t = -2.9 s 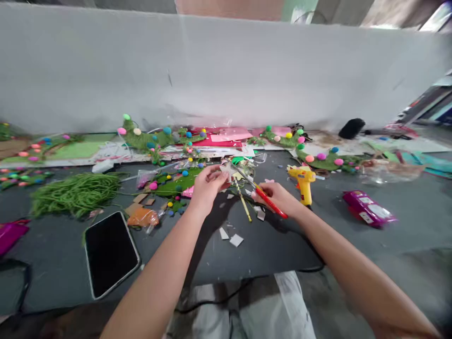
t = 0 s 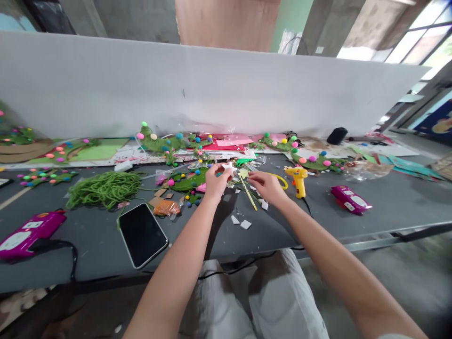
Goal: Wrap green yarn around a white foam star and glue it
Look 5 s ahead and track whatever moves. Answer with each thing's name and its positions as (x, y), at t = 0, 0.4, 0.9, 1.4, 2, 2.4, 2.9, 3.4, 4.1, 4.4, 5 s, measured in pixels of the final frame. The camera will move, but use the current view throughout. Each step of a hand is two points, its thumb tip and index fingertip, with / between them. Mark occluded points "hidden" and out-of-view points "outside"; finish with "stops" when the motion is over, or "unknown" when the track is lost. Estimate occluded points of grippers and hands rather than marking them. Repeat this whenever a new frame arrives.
white foam star: (228, 169) (203, 163) (158, 176) (217, 180) (228, 182) (234, 183) (242, 185) (245, 186) stops
green yarn strand: hidden hidden (179, 185) (240, 168) (247, 172) (249, 179) (251, 187) (253, 190) (257, 191) stops
left hand: (229, 163)/(228, 162) (203, 160)/(199, 156) (158, 174)/(151, 169) (225, 184)/(220, 177) (251, 178)/(246, 176) (249, 181)/(245, 183) (251, 188)/(250, 184) (252, 193)/(248, 180) (257, 189)/(254, 190) (260, 191)/(253, 190) (257, 187)/(254, 191)
right hand: (249, 181)/(246, 184) (198, 187)/(197, 183) (173, 186)/(175, 178) (245, 157)/(246, 158) (255, 169)/(251, 167) (256, 176)/(248, 167) (254, 186)/(254, 188) (253, 183)/(251, 184) (251, 180)/(254, 183) (251, 180)/(255, 183) (256, 177)/(251, 175)

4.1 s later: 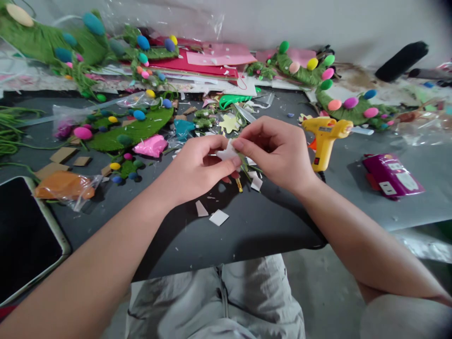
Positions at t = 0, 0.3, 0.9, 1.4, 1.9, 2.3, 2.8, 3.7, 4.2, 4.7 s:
white foam star: (229, 153) (230, 153) (227, 151) (229, 151) (229, 149) (220, 140) (224, 142) (212, 133) (215, 140) (223, 156)
green yarn strand: (244, 165) (250, 168) (244, 165) (244, 164) (243, 158) (237, 157) (237, 154) (233, 152) (229, 152) (229, 164)
left hand: (245, 160)/(239, 162) (250, 165)/(238, 160) (245, 158)/(239, 162) (244, 160)/(239, 159) (239, 149)/(236, 152) (235, 140)/(232, 139) (239, 142)/(233, 145) (234, 135)/(229, 140) (238, 147)/(227, 154) (240, 155)/(224, 167)
right hand: (235, 142)/(241, 147) (235, 141)/(242, 147) (247, 134)/(236, 128) (241, 146)/(232, 143) (242, 143)/(239, 147) (239, 152)/(231, 152) (230, 150)/(232, 151) (234, 151)/(232, 153) (239, 159)/(228, 162) (235, 167)/(228, 164)

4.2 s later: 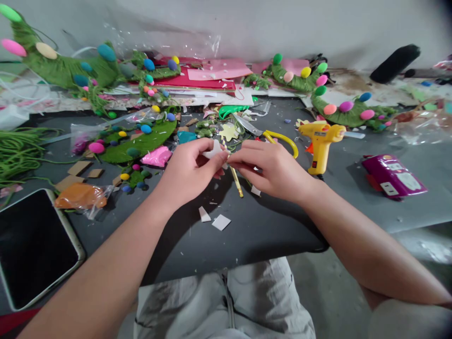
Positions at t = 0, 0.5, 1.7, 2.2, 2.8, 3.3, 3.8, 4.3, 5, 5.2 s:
white foam star: (215, 150) (222, 164) (226, 163) (223, 157) (215, 150) (225, 162) (223, 152) (218, 150) (226, 155) (220, 148)
green yarn strand: (228, 160) (229, 171) (237, 173) (234, 163) (225, 158) (235, 168) (233, 158) (226, 160) (236, 159) (231, 153)
left hand: (236, 155)/(227, 162) (238, 163)/(224, 174) (239, 174)/(236, 174) (235, 167)/(229, 154) (227, 160)/(224, 149) (235, 172)/(238, 158) (233, 163)/(228, 147) (226, 159)/(223, 147) (235, 167)/(234, 149) (230, 157)/(223, 141)
right hand: (238, 166)/(228, 169) (234, 173)/(227, 171) (227, 161)/(236, 161) (227, 157)/(233, 157) (231, 167)/(224, 169) (237, 162)/(236, 162) (230, 161)/(234, 159) (233, 169)/(227, 172) (232, 159)/(240, 156) (233, 160)/(232, 161)

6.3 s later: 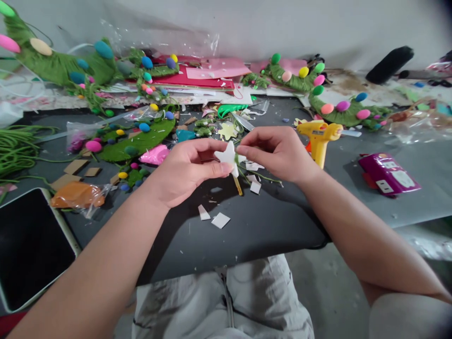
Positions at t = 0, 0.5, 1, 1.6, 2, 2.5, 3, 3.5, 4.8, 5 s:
white foam star: (228, 156) (222, 151) (227, 157) (219, 148) (224, 155) (219, 147) (224, 153) (218, 149) (224, 157) (225, 154)
green yarn strand: (239, 162) (226, 160) (235, 163) (226, 158) (234, 160) (227, 157) (235, 158) (227, 156) (234, 163) (235, 160)
left hand: (236, 167)/(234, 149) (228, 160)/(225, 146) (232, 168)/(229, 153) (226, 155)/(223, 146) (231, 167)/(227, 151) (227, 157)/(221, 144) (231, 165)/(227, 148) (230, 160)/(222, 147) (235, 168)/(228, 153) (237, 165)/(232, 148)
right hand: (234, 157)/(241, 154) (233, 166)/(228, 168) (237, 153)/(239, 155) (232, 164)/(229, 168) (242, 150)/(239, 155) (233, 164)/(230, 167) (236, 151)/(238, 156) (235, 161)/(232, 165) (237, 157)/(235, 160) (236, 151)/(239, 157)

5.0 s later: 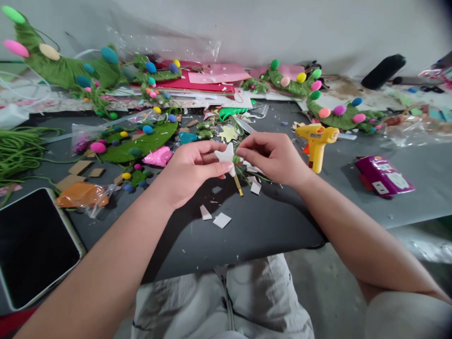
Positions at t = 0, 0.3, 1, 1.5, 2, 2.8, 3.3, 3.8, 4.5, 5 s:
white foam star: (227, 155) (220, 151) (227, 156) (220, 153) (225, 157) (221, 157) (222, 155) (217, 150) (227, 163) (230, 152)
green yarn strand: (237, 161) (230, 155) (236, 162) (229, 160) (235, 162) (230, 162) (232, 159) (227, 156) (234, 170) (237, 156)
left hand: (239, 166)/(233, 150) (231, 159)/(226, 147) (236, 168)/(231, 154) (229, 163)/(222, 151) (236, 169)/(230, 153) (230, 165)/(224, 154) (234, 167)/(227, 152) (230, 159)/(221, 149) (235, 174)/(232, 162) (237, 163)/(228, 148)
right hand: (237, 153)/(240, 158) (231, 165)/(234, 170) (235, 155)/(239, 160) (234, 168)/(233, 171) (234, 154)/(238, 162) (236, 163)/(234, 164) (229, 158)/(238, 167) (232, 164)/(230, 168) (234, 168)/(238, 168) (237, 152)/(240, 159)

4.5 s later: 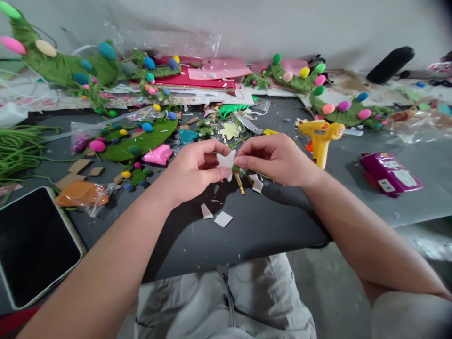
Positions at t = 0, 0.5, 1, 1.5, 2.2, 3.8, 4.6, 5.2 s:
white foam star: (227, 161) (231, 150) (230, 145) (228, 145) (227, 144) (227, 138) (219, 129) (225, 131)
green yarn strand: (235, 168) (238, 154) (232, 157) (235, 159) (232, 159) (234, 152) (229, 138) (232, 142)
yellow hot glue gun: (321, 137) (321, 137) (321, 137) (321, 137) (321, 137) (321, 137) (304, 135) (299, 146)
left hand: (236, 172)/(233, 159) (238, 160)/(228, 146) (232, 159)/(232, 148) (230, 156)/(225, 145) (226, 152)/(223, 146) (234, 153)/(226, 144) (226, 144)/(216, 135) (230, 148)/(221, 137)
right hand: (235, 166)/(239, 166) (239, 149)/(242, 157) (236, 153)/(237, 158) (243, 153)/(237, 159) (243, 156)/(234, 159) (327, 162)/(334, 168) (285, 145)/(283, 160) (277, 159)/(281, 173)

